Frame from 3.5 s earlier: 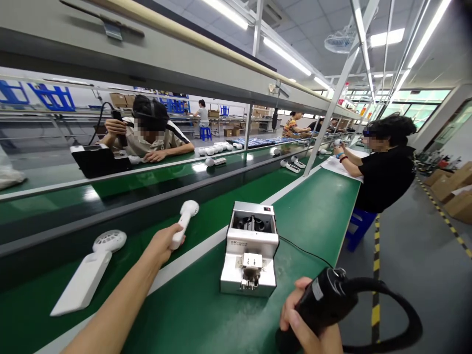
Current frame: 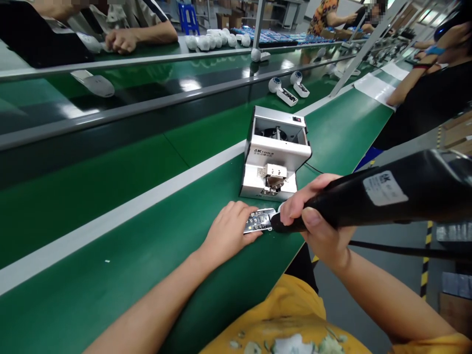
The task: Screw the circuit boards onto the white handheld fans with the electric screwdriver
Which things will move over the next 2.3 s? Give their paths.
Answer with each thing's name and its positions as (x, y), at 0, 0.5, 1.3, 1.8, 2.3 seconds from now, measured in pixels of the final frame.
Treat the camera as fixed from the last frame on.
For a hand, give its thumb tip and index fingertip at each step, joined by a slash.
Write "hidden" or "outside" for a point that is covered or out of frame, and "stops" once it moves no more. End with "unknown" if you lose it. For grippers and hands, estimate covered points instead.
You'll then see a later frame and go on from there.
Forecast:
black electric screwdriver: (372, 197) (366, 206) (338, 163) (288, 161) (391, 142)
white handheld fan: (264, 219) (264, 220) (269, 219) (272, 218) (278, 216)
right hand: (302, 211)/(316, 190) (306, 213)/(317, 184) (273, 187)/(288, 167) (239, 188)/(255, 170) (314, 152)/(335, 139)

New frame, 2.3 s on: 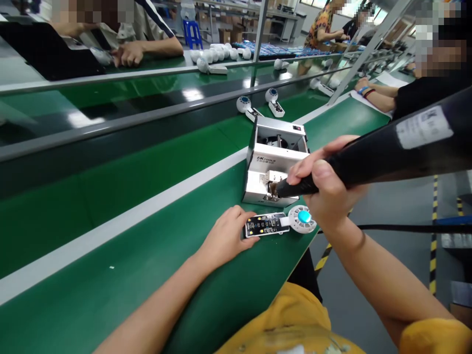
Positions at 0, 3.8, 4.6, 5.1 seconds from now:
black electric screwdriver: (383, 152) hidden hidden (351, 224)
white handheld fan: (280, 222) outside stops
white handheld fan: hidden (70, 123) outside (244, 246)
left hand: (254, 237)/(255, 217) (58, 135)/(10, 115) outside (277, 236)/(274, 209)

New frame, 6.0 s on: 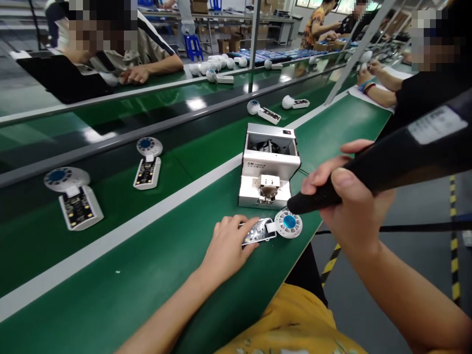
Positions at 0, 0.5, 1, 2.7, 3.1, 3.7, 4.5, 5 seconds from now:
black electric screwdriver: (387, 162) (357, 149) (335, 177) (341, 211) (335, 201) (325, 183) (331, 186) (333, 186)
white handheld fan: (271, 228) (265, 226) (258, 230) (252, 233) (251, 232) (260, 233) (266, 233) (266, 236)
right hand: (328, 169)/(344, 154) (295, 161)/(312, 151) (287, 193)/(297, 177) (294, 223)/(300, 207) unknown

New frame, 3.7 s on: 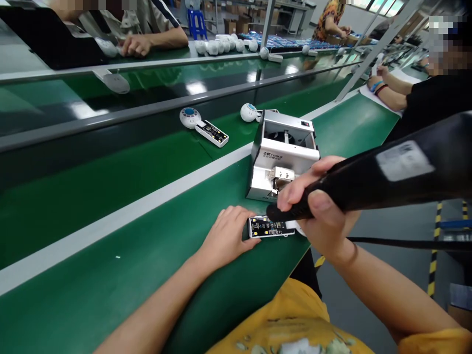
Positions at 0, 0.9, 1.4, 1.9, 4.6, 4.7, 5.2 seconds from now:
black electric screwdriver: (372, 175) (384, 179) (385, 178) (345, 231) (352, 224) (365, 214) (423, 178)
white handheld fan: (277, 226) (284, 226) (283, 229) (259, 233) outside stops
white handheld fan: (204, 127) (204, 127) (204, 127) (204, 127) hidden (234, 248) (289, 217)
right hand: (310, 190)/(319, 170) (338, 181)/(357, 157) (325, 190)/(336, 169) (290, 244)/(299, 213) (359, 216)/(354, 200) (354, 208)/(353, 192) (382, 175)/(396, 158)

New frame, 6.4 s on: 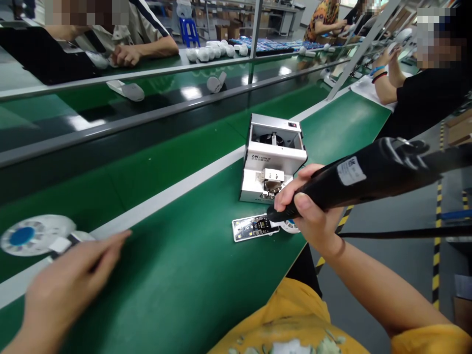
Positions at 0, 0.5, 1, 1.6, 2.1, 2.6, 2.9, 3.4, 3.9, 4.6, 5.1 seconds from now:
black electric screwdriver: (354, 177) (348, 179) (327, 171) (368, 144) (366, 212) (358, 204) (367, 149) (326, 170) (317, 166) (350, 160) (357, 167)
white handheld fan: (264, 226) (263, 226) (262, 225) (268, 223) (261, 227) (261, 227) (279, 223) (269, 224) (268, 224) (276, 224) (276, 226)
white handheld fan: (123, 265) (145, 295) stops
right hand: (295, 195)/(305, 178) (291, 196)/(301, 179) (273, 195)/(282, 180) (309, 160)/(322, 146) (310, 225)/(315, 202) (318, 218)/(320, 189) (315, 159)/(326, 144) (272, 195)/(277, 176) (269, 193)/(274, 176) (290, 178)/(299, 159) (303, 186)/(305, 166)

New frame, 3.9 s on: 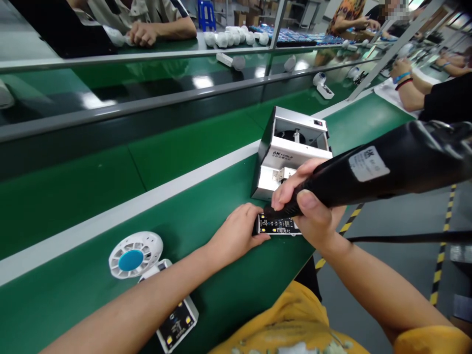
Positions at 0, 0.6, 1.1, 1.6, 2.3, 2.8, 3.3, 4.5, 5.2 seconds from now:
black electric screwdriver: (365, 169) (418, 165) (430, 175) (429, 203) (428, 231) (421, 228) (382, 217) (419, 186) (365, 169)
white handheld fan: (283, 224) (291, 225) (292, 227) (269, 228) (225, 231) (111, 139) stops
white handheld fan: (153, 282) (153, 282) (153, 282) (153, 282) (153, 282) (153, 282) (157, 292) (277, 222) (277, 223)
left hand: (266, 237)/(263, 215) (265, 236)/(263, 216) (264, 234)/(264, 216) (266, 235)/(266, 226) (201, 215)/(198, 232) (138, 141)/(142, 166) (174, 293)/(154, 260) (261, 232)/(263, 211) (264, 234)/(264, 212)
right hand: (299, 193)/(305, 175) (332, 179)/(340, 159) (350, 191)/(348, 168) unknown

